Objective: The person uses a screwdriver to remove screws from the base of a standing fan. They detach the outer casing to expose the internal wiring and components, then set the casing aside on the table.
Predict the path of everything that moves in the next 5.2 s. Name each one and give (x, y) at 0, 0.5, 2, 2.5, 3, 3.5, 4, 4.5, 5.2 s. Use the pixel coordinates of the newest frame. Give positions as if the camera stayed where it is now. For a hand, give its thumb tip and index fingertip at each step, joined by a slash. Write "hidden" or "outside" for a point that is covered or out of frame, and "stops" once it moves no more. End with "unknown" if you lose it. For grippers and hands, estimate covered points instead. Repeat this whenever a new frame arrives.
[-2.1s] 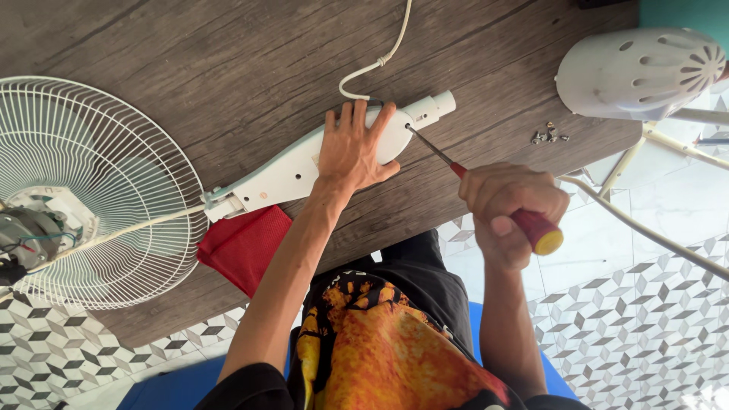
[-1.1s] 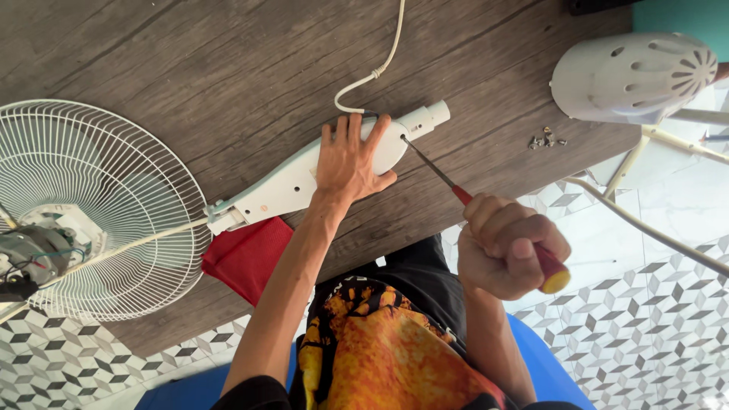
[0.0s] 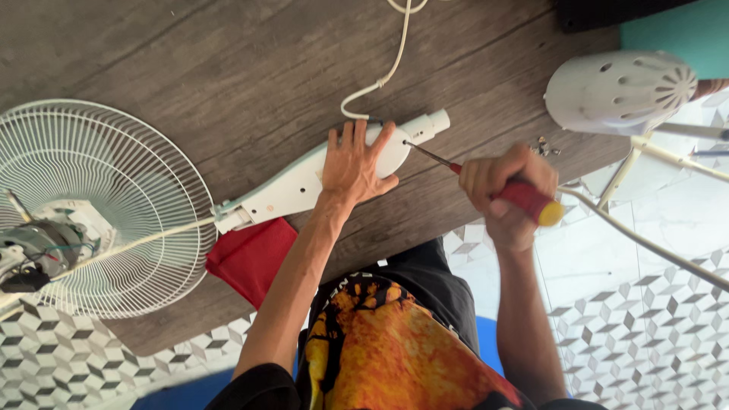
red and yellow screwdriver: (484, 182) (492, 183) (488, 166) (475, 170) (449, 186) (465, 188) (450, 183) (454, 183) (460, 201)
left hand: (391, 178)/(390, 125) (390, 177)/(389, 123) (392, 173)/(391, 119) (403, 150)/(384, 110) (414, 147)/(400, 122) (407, 143)/(407, 132) (407, 142)/(403, 130) (406, 137)/(400, 128) (406, 134)/(400, 125)
right hand: (499, 204)/(498, 189) (519, 209)/(521, 177) (489, 151)/(493, 152) (458, 160)/(480, 154) (430, 186)/(445, 166) (458, 190)/(462, 177) (446, 190)/(471, 159) (458, 181)/(484, 163) (477, 200)/(512, 160)

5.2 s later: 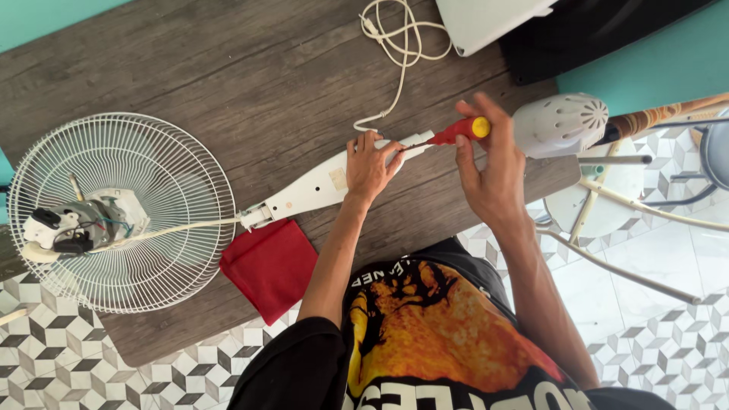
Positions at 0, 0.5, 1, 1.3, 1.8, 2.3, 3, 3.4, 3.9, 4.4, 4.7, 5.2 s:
red and yellow screwdriver: (449, 136) (445, 141) (452, 136) (446, 142) (451, 141) (456, 144) (462, 148) (468, 148) (464, 145) (461, 154) (464, 148) (467, 157)
right hand: (461, 136)/(479, 97) (456, 152)/(469, 113) (462, 139)/(482, 98) (443, 142)/(466, 119) (452, 141)/(461, 112) (449, 143)/(466, 120) (472, 141)/(488, 116) (475, 145)/(486, 112) (476, 126)/(501, 81) (471, 144)/(494, 141) (456, 150)/(497, 135) (466, 158)/(490, 139)

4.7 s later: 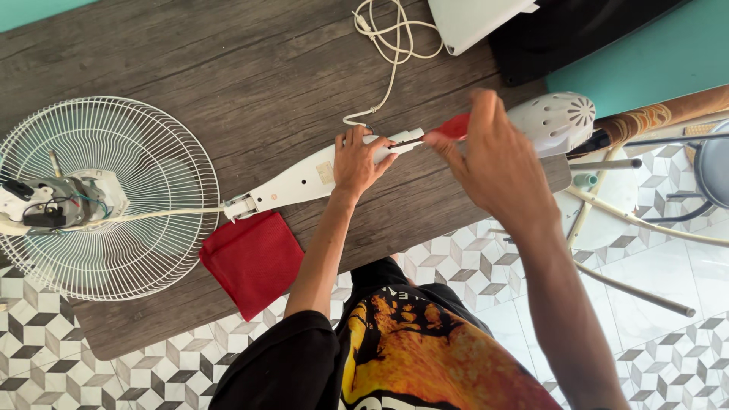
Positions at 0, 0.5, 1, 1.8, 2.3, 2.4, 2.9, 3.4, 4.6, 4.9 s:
red and yellow screwdriver: (439, 133) (440, 141) (441, 148) (446, 144) (437, 140) (434, 129) (442, 139) (442, 141) (475, 152) (480, 186)
left hand: (397, 156)/(389, 145) (397, 157)/(389, 142) (396, 158)/(388, 141) (397, 159)/(389, 143) (398, 159)/(391, 143) (398, 158)/(391, 142) (397, 157)/(390, 143) (398, 158)/(391, 143) (390, 166)/(383, 138) (390, 169)/(383, 143)
right hand: (430, 134)/(473, 120) (439, 142)/(465, 123) (448, 159)/(461, 124) (460, 146)/(484, 125) (449, 113)/(449, 124) (449, 107)/(463, 110) (459, 117)/(457, 134) (492, 125)/(465, 131) (581, 140)/(517, 164) (542, 153)/(521, 171)

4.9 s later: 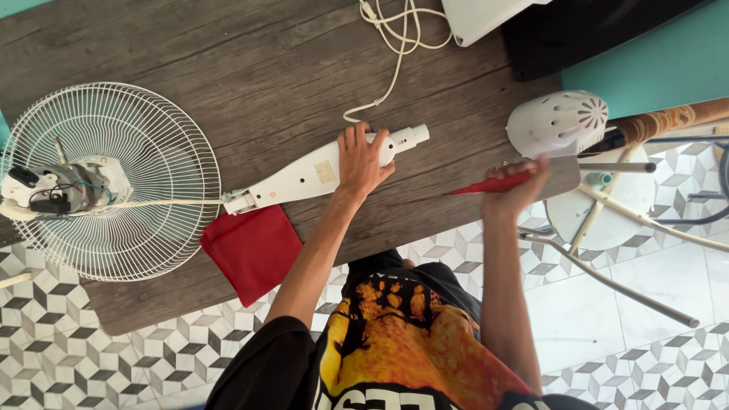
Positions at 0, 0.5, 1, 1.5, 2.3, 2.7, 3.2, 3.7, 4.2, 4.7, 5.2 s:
red and yellow screwdriver: (481, 187) (417, 170) (402, 169) stops
left hand: (391, 164)/(385, 137) (391, 167)/(386, 136) (391, 167)/(382, 136) (389, 170)/(381, 140) (390, 169)/(380, 139) (387, 171)/(381, 134) (380, 175)/(375, 134) (380, 171)/(374, 136) (382, 168)/(373, 135) (338, 190)/(307, 151) (333, 181)/(310, 152)
right hand: (547, 158)/(524, 174) (438, 143)/(449, 141) (412, 134)/(423, 134) (405, 136)/(416, 127) (403, 134)/(413, 125) (402, 136)/(415, 128) (401, 130)/(415, 125) (406, 134)/(395, 137) (397, 138)/(388, 138) (383, 138)/(386, 134) (413, 153)/(435, 152)

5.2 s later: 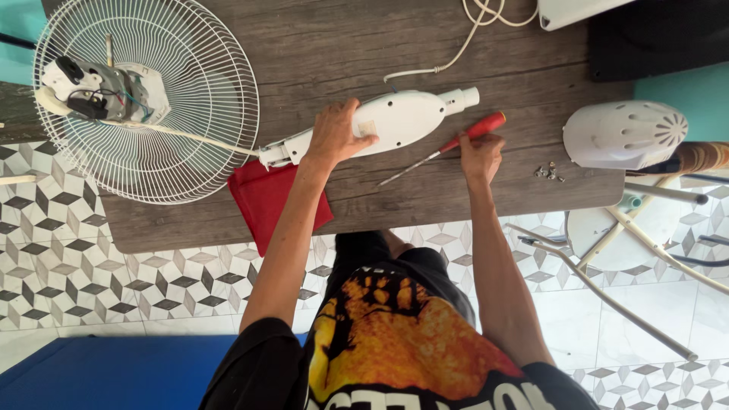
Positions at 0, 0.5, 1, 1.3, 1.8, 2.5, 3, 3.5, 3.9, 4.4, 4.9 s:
red and yellow screwdriver: (449, 146) (516, 154) (485, 171) (468, 165) (442, 173) (432, 163) (440, 168) (434, 159) (439, 165) (439, 159) (434, 157)
left hand: (377, 142)/(360, 106) (377, 143)/(357, 104) (370, 139)/(356, 97) (370, 138)/(355, 95) (370, 137)/(355, 95) (373, 133)/(359, 98) (372, 125)/(362, 92) stops
right hand: (464, 132)/(487, 137) (520, 155)/(527, 148) (483, 177)/(509, 164) (462, 168)/(484, 156) (433, 175)/(451, 164) (419, 162)/(440, 153) (436, 183)/(437, 162) (423, 159)/(456, 160) (440, 175)/(456, 162) (438, 161)/(469, 145) (438, 169)/(468, 162)

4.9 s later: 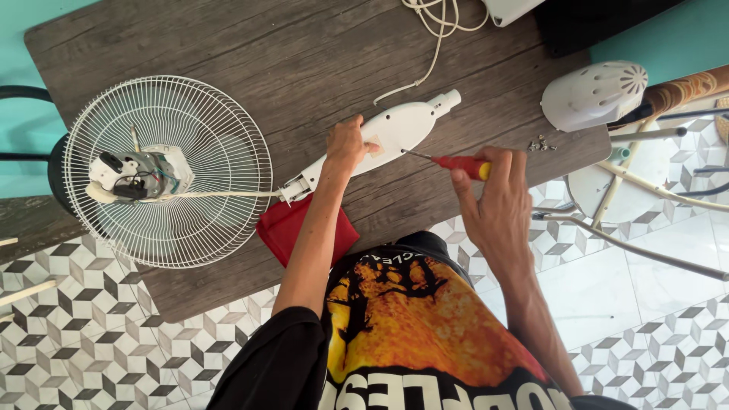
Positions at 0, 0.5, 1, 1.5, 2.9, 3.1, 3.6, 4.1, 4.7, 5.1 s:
red and yellow screwdriver: (452, 163) (452, 159) (454, 158) (454, 158) (460, 170) (462, 161) (461, 157) (454, 161) (457, 145) (522, 169)
left hand: (378, 150)/(363, 125) (379, 147)/(363, 127) (380, 146)/(364, 125) (380, 145)/(365, 122) (381, 146)/(369, 117) (381, 148)/(370, 120) (383, 148)/(369, 118) (381, 146)/(372, 119) (383, 148)/(372, 118) (385, 165)/(366, 112)
right hand: (458, 172)/(483, 160) (460, 169)/(481, 150) (465, 173)/(480, 145) (464, 169)/(479, 155) (461, 185)/(464, 150) (474, 169)/(507, 164) (460, 167)/(494, 130) (452, 179)/(455, 143) (482, 165)/(481, 152) (562, 167)/(579, 146)

